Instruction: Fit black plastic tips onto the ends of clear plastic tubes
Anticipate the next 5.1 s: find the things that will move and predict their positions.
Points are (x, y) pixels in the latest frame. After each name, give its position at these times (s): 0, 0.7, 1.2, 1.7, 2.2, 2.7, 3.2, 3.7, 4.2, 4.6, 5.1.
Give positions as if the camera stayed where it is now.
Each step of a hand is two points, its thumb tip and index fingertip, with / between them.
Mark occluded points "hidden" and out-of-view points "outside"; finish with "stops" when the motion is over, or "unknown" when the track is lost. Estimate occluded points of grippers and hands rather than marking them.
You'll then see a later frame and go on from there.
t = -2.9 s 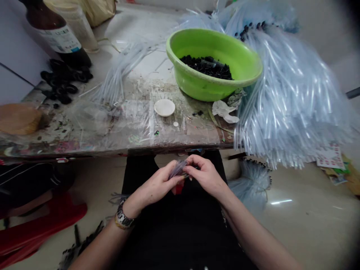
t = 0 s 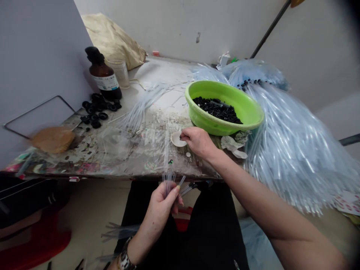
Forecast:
bundle of clear plastic tubes: (168, 185) (168, 185) (167, 187) (171, 191) (176, 196) (180, 197) (186, 203) (184, 201) (187, 204) stops
black plastic tip: (181, 138) (177, 140) (181, 140) (199, 173) (200, 182) (202, 186) (205, 193) (205, 193) (206, 200) (205, 205) (205, 208)
left hand: (180, 186)/(179, 190) (178, 187)/(178, 191) (178, 188)/(178, 190) (183, 192)/(182, 195) (187, 197)/(187, 200) (189, 200)/(189, 202) (194, 204)/(189, 217) (193, 204)/(191, 212) (198, 208)/(194, 219) (199, 209)/(195, 220) (201, 211)/(199, 217)
right hand: (183, 137)/(182, 140) (180, 139)/(178, 142) (184, 141)/(183, 144) (199, 177)/(202, 180) (202, 185)/(205, 189) (205, 188)/(209, 195) (208, 194)/(213, 200) (208, 195)/(212, 202) (209, 200)/(215, 207) (209, 203)/(215, 210) (210, 207)/(216, 213)

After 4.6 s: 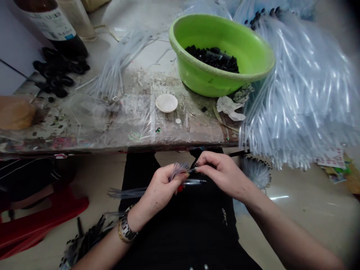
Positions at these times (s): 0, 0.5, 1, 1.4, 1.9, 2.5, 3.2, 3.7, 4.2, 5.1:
bundle of clear plastic tubes: (177, 171) (178, 170) (177, 170) (177, 168) (179, 170) (178, 168) (176, 166) (176, 168) (168, 165) (169, 166)
left hand: (186, 173)/(183, 183) (189, 175)/(188, 180) (187, 173)/(182, 184) (187, 171)/(186, 177) (191, 175)/(190, 179) (191, 174)/(190, 177) (189, 173)/(187, 175) (189, 175)/(186, 178) (181, 170)/(179, 170) (182, 170)/(179, 173)
right hand: (197, 167)/(202, 172) (198, 170)/(203, 175) (196, 171)/(200, 175) (201, 161)/(200, 164) (195, 173)/(200, 171) (195, 172)/(198, 173) (190, 164)/(194, 169) (188, 164)/(193, 167) (190, 169)/(194, 166) (206, 106)/(201, 107)

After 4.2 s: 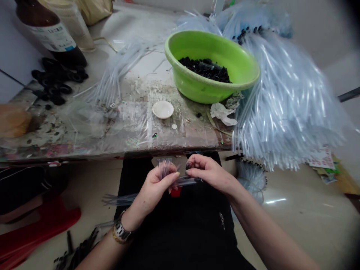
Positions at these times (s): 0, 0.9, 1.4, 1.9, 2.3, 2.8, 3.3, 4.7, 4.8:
bundle of clear plastic tubes: (165, 170) (166, 171) (160, 164) (157, 163) (157, 164) (157, 164) (157, 164) (162, 169) (163, 169)
black plastic tip: (199, 115) (199, 112) (190, 107) (168, 106) (160, 112) (160, 113) (164, 98) (183, 157) (184, 158)
left hand: (178, 174)/(176, 174) (178, 174)/(176, 177) (173, 167)/(172, 170) (170, 165)/(169, 168) (170, 166)/(169, 170) (171, 167)/(170, 170) (170, 166)/(169, 169) (176, 171)/(176, 172) (175, 171)/(175, 172)
right hand: (187, 173)/(190, 170) (201, 113)/(196, 113) (193, 110)/(189, 109) (170, 109)/(168, 110) (162, 109)/(160, 114) (162, 110)/(162, 114) (167, 95)/(166, 101) (186, 159)/(190, 163) (186, 160)/(190, 163)

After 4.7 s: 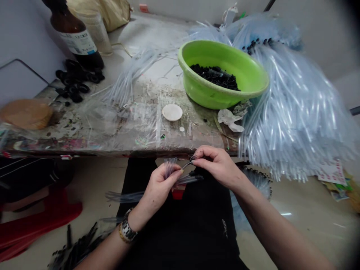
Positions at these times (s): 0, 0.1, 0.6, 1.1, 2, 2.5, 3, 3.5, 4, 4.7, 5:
bundle of clear plastic tubes: (169, 169) (170, 169) (171, 170) (174, 172) (176, 174) (180, 177) (180, 176) (178, 173) stops
black plastic tip: (191, 159) (192, 159) (194, 161) (195, 164) (195, 169) (195, 173) (192, 175) (192, 174) (192, 176) (193, 179) hidden
left hand: (182, 172)/(182, 173) (182, 172)/(182, 173) (182, 172)/(182, 175) (184, 174)/(185, 177) (186, 176)/(186, 180) (187, 178)/(185, 187) (187, 177)/(185, 187) (188, 175)/(186, 181) unknown
right hand: (193, 161)/(197, 165) (194, 161)/(198, 165) (196, 163)/(200, 166) (197, 165)/(201, 170) (198, 169)/(201, 175) (199, 173)/(203, 178) (196, 175)/(201, 180) (196, 169)/(197, 170) (192, 176)/(197, 178) (192, 166)/(189, 164) (189, 168)/(192, 173)

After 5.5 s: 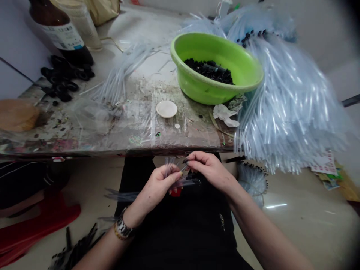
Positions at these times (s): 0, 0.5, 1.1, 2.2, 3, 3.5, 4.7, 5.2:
bundle of clear plastic tubes: (169, 170) (169, 169) (163, 165) (161, 166) (159, 165) (155, 166) (165, 171) (168, 173)
black plastic tip: (200, 116) (206, 115) (196, 112) (159, 109) (162, 94) (171, 118) (186, 159) (189, 163)
left hand: (183, 174)/(180, 178) (184, 173)/(180, 179) (178, 169)/(175, 175) (175, 168)/(173, 174) (174, 167)/(171, 172) (171, 165)/(169, 170) (177, 172)/(178, 176) (181, 174)/(182, 176)
right hand: (189, 163)/(189, 165) (208, 118)/(205, 118) (198, 113)/(196, 114) (165, 107)/(165, 110) (166, 94)/(163, 99) (175, 119)/(175, 123) (191, 160)/(193, 165) (193, 164)/(196, 169)

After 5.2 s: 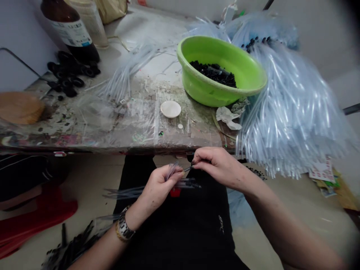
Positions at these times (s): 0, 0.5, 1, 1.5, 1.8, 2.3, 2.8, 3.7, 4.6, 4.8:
black plastic tip: (192, 163) (192, 165) (195, 164) (193, 170) (192, 170) (191, 171) (190, 174) (190, 178) hidden hidden
left hand: (183, 173)/(183, 176) (183, 173)/(184, 177) (184, 173)/(185, 175) (185, 174)/(185, 178) (185, 174)/(184, 180) (185, 174)/(185, 179) (187, 177)/(186, 182) (186, 175)/(184, 176) (185, 177)/(183, 181) (186, 177)/(183, 184)
right hand: (196, 164)/(198, 169) (194, 167)/(198, 172) (198, 165)/(198, 164) (194, 171)/(199, 174) (193, 172)/(198, 176) (194, 171)/(192, 170) (193, 177)/(195, 175) (194, 179)/(196, 179) (190, 166)/(193, 168) (190, 165)/(194, 169)

